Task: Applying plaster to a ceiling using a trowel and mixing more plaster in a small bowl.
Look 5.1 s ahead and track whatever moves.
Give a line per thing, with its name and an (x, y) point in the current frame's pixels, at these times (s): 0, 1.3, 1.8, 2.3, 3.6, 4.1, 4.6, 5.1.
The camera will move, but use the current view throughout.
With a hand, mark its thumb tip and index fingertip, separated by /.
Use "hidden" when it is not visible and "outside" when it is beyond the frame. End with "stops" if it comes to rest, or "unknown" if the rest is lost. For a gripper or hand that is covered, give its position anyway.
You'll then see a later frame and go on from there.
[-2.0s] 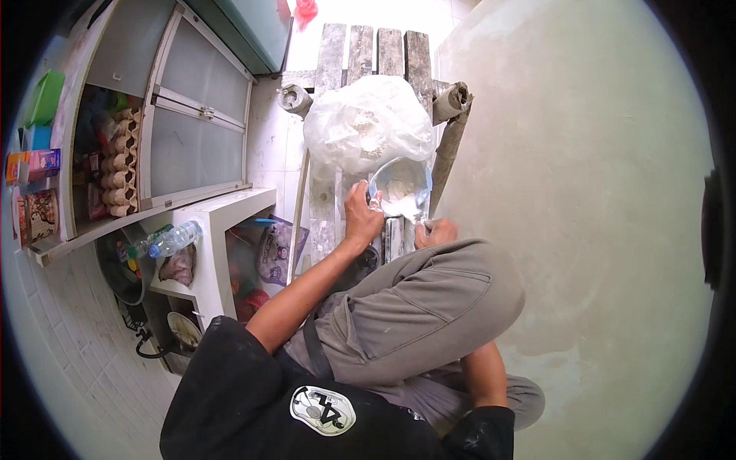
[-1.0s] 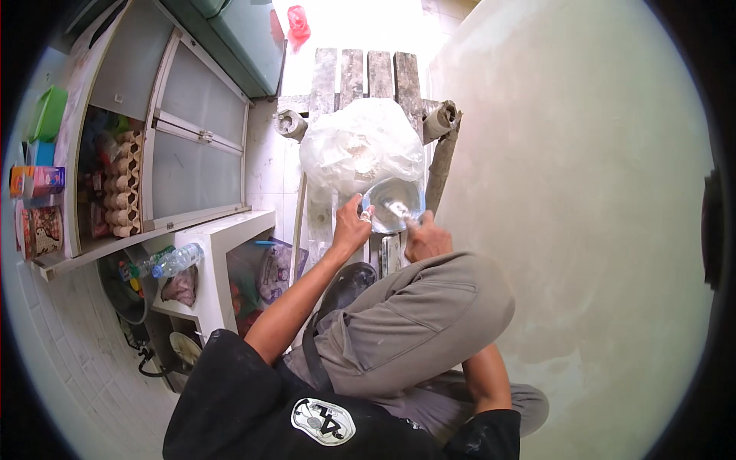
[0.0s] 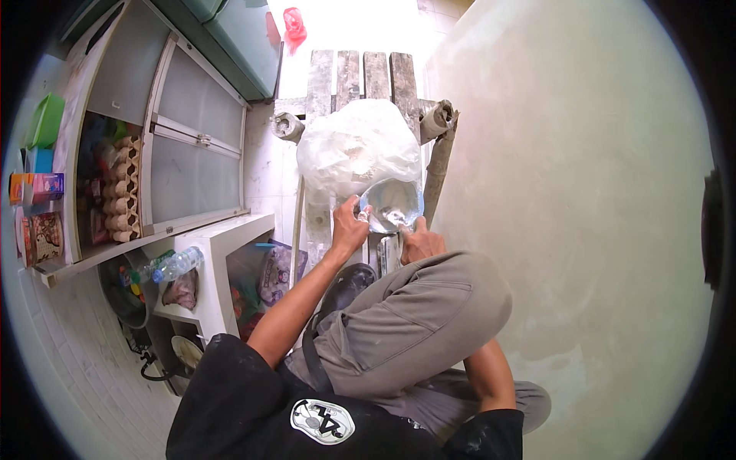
metal putty knife: (400, 223) (403, 228) (396, 226) (420, 215) (413, 226) (411, 214) (407, 199) (396, 219)
right hand: (408, 236)/(403, 224) (407, 246)/(400, 231) (407, 243)/(397, 228) (423, 233)/(422, 219) (409, 229)/(412, 222) (413, 228)/(414, 218) (413, 219)/(407, 206) (405, 239)/(399, 225)

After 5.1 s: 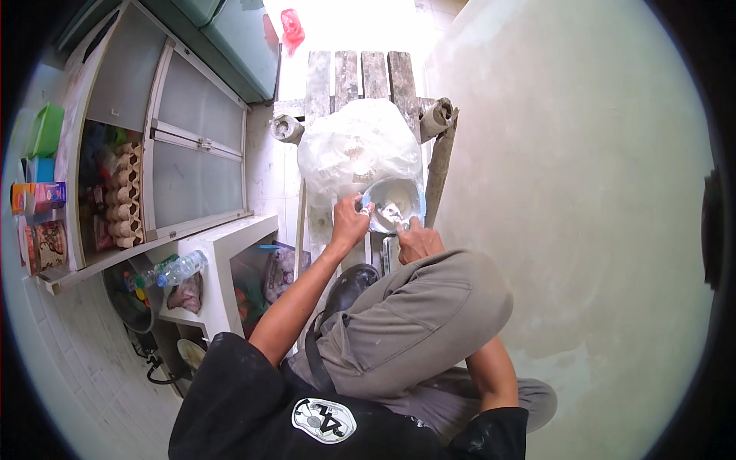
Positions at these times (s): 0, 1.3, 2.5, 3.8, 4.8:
metal putty knife: (397, 219) (412, 224) (411, 220) (413, 229) (423, 242)
right hand: (406, 238)/(399, 224) (412, 231)/(416, 227) (414, 242)/(412, 227) (420, 233)/(417, 243) (425, 266)/(429, 252)

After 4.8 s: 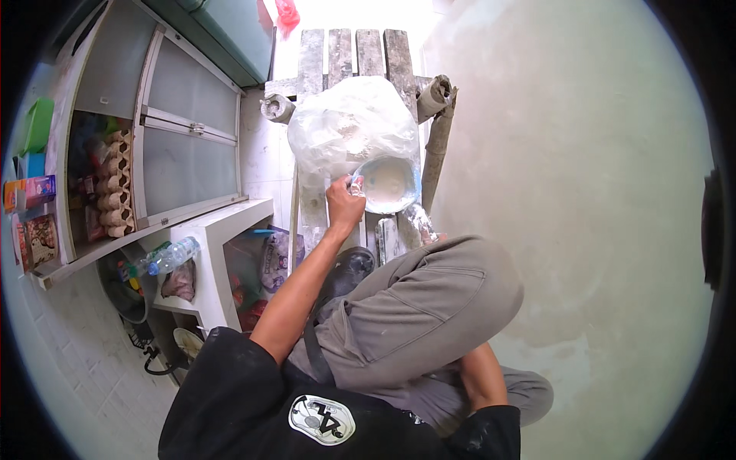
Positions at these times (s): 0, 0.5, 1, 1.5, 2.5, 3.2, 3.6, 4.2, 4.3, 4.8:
metal putty knife: (421, 224) (415, 205) (452, 211) (438, 200) (412, 211) (397, 200) (415, 227) (421, 210) (424, 219) (444, 196)
left hand: (358, 175)/(353, 180) (362, 175)/(358, 182) (360, 175)/(356, 184) (363, 176)/(359, 182) (365, 156)/(362, 170) (359, 158)/(356, 172) (361, 158)/(358, 174) (364, 155)/(361, 171) (362, 158)/(359, 173) (366, 164)/(365, 174)
right hand: (423, 250)/(427, 234) (415, 225)/(414, 206) (450, 225)/(444, 220) (433, 206)/(434, 196) (406, 242)/(406, 221) (397, 224)/(394, 207) (415, 261)/(419, 245) (415, 234)/(417, 223) (425, 242)/(427, 233) (451, 203)/(446, 203)

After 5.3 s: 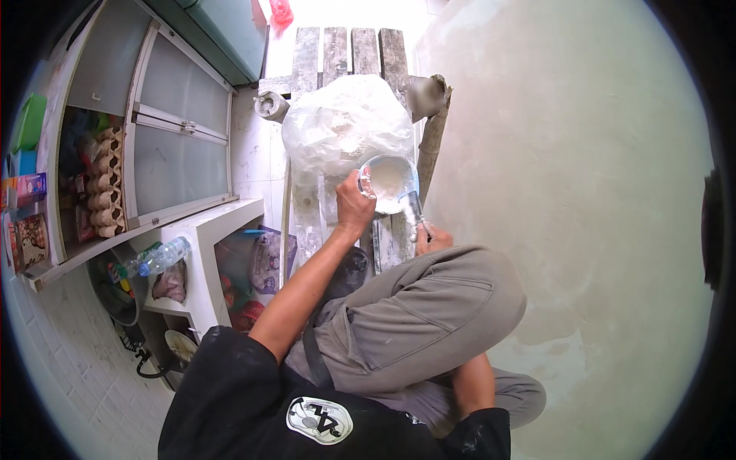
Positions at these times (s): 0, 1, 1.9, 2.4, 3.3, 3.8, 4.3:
metal putty knife: (417, 213) (394, 215) (420, 225) (404, 212) (391, 207) (396, 216) (411, 203)
left hand: (365, 167)/(361, 180) (369, 182)/(365, 189) (359, 174)/(356, 186) (367, 182)/(363, 190) (360, 175)/(356, 185) stops
right hand: (420, 220)/(419, 227) (401, 219)/(402, 230) (425, 234)/(431, 238) (411, 218)/(416, 228) (399, 218)/(402, 212) (405, 226)/(404, 231) (413, 219)/(418, 216)

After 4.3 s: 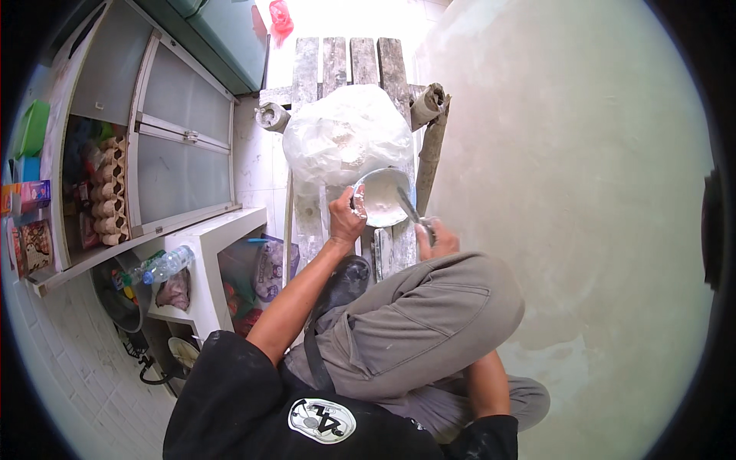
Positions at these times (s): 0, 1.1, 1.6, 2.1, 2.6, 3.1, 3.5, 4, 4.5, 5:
metal putty knife: (413, 212) (409, 222) (389, 223) (399, 217) (393, 220) (400, 222) (395, 221) (404, 219) (402, 211) (394, 222)
right hand: (416, 228)/(420, 224) (419, 229)/(420, 239) (404, 236)/(400, 227) (402, 238)/(403, 231) (399, 232)/(403, 228) (404, 227)/(408, 219) (404, 228)/(406, 221) (405, 226)/(409, 219) (406, 227)/(408, 218) (401, 234)/(404, 228)

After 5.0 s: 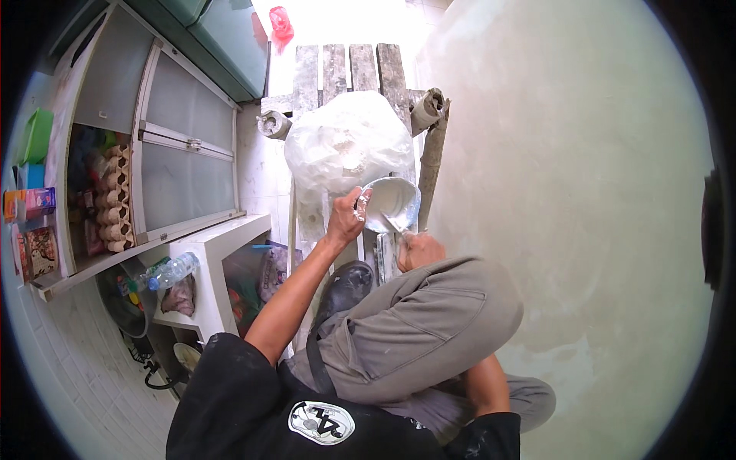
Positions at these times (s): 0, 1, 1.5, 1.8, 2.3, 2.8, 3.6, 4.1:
metal putty knife: (396, 227) (395, 222) (404, 224) (400, 205) (392, 202) (387, 216) (395, 206) (404, 218)
right hand: (403, 239)/(405, 233) (402, 231)/(404, 226) (407, 233)/(412, 228) (404, 224)/(406, 215) (399, 226)/(393, 210) (395, 234)/(390, 223) (394, 226)/(394, 217) (410, 237)/(407, 228)

